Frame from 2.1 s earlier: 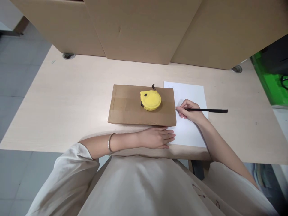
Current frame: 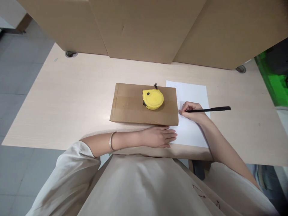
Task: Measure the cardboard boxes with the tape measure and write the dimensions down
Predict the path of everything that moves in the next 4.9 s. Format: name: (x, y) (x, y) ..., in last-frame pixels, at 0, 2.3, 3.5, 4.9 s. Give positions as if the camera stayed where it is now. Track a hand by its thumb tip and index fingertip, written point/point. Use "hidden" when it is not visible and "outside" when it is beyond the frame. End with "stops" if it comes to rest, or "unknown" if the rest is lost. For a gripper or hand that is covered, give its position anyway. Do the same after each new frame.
small flat cardboard box: (145, 104) (145, 104) (147, 108) (156, 118)
yellow tape measure: (153, 99) (152, 99) (179, 75) (191, 73)
black pen: (206, 110) (204, 100) stops
left hand: (170, 146)/(175, 138) (130, 103)/(136, 113) (144, 158)/(124, 132) (149, 63)/(138, 75)
right hand: (176, 112)/(185, 113) (149, 110)/(146, 89) (194, 62)/(173, 67) (176, 70)/(182, 79)

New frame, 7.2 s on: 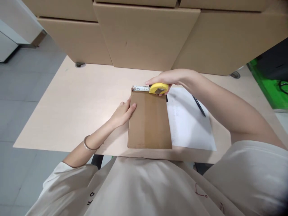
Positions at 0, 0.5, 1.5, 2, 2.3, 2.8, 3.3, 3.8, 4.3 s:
small flat cardboard box: (149, 119) (149, 119) (149, 119) (149, 119) (149, 119) (149, 117) (140, 106) (144, 110) (145, 112)
yellow tape measure: (159, 89) (157, 87) (178, 89) (178, 90) (177, 91) (176, 92) (187, 104) (191, 134) hidden
left hand: (136, 102)/(136, 97) (133, 87)/(137, 87) (135, 88)/(136, 90) (136, 87)/(136, 90) (130, 87)/(132, 88) (130, 147)/(128, 123) unknown
right hand: (143, 85)/(147, 91) (145, 88)/(153, 91) (169, 85)/(173, 88) (164, 89)/(169, 92) (165, 88)/(165, 91) (168, 88)/(166, 94) (179, 94)/(176, 101) (179, 121)/(179, 132) unknown

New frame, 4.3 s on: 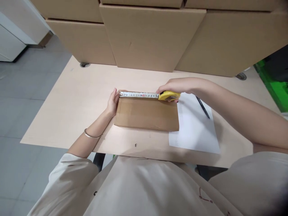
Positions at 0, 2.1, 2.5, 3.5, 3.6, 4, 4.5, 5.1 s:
yellow tape measure: hidden (185, 97) (163, 95) (159, 104) stops
black pen: (203, 107) (203, 107) (201, 104) (198, 100) (203, 94) (207, 116) (208, 118) (209, 118)
left hand: (117, 85)/(127, 93) (119, 89)/(119, 87) (109, 86)/(114, 82) (163, 137)/(175, 142) (176, 155)/(184, 159) (175, 158)/(180, 143) (173, 155)/(179, 143) (174, 155)/(180, 144)

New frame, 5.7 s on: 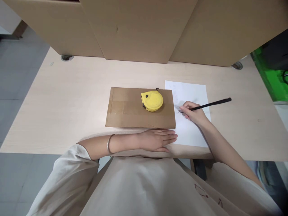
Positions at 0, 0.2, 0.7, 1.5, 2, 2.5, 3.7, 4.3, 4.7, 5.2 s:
small flat cardboard box: (141, 108) (141, 108) (141, 108) (141, 108) (141, 108) (141, 108) (141, 108) (141, 108) (141, 108) (127, 97)
yellow tape measure: (153, 101) (153, 101) (153, 101) (153, 101) (153, 101) (153, 101) (153, 101) (174, 91) (191, 100) (190, 80)
black pen: (205, 106) (203, 110) (202, 110) (204, 108) (201, 108) (203, 107) (180, 101) (173, 101) (166, 102) (166, 102)
right hand: (177, 106)/(184, 111) (174, 111)/(184, 114) (173, 111)/(184, 115) (176, 112)/(187, 114) (173, 113)/(183, 116) (176, 112)/(186, 115) (179, 99)/(184, 102) (168, 93)/(168, 86) (194, 87)/(184, 94) (200, 66)/(185, 77)

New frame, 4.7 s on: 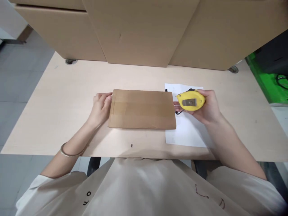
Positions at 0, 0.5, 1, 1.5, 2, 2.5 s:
small flat cardboard box: (142, 109) (130, 98) (149, 108) stops
yellow tape measure: (191, 101) (188, 82) (173, 81) (180, 72) (175, 68) (185, 71)
left hand: (109, 95)/(112, 93) (90, 100)/(82, 69) (145, 156)/(152, 155) (141, 106)/(143, 104) (158, 56)/(149, 69) (145, 62)/(139, 71)
right hand: (193, 89)/(184, 96) (198, 69)/(184, 80) (187, 66)/(164, 72) (180, 75)/(168, 66) (169, 69)/(158, 66) (167, 65)/(169, 77)

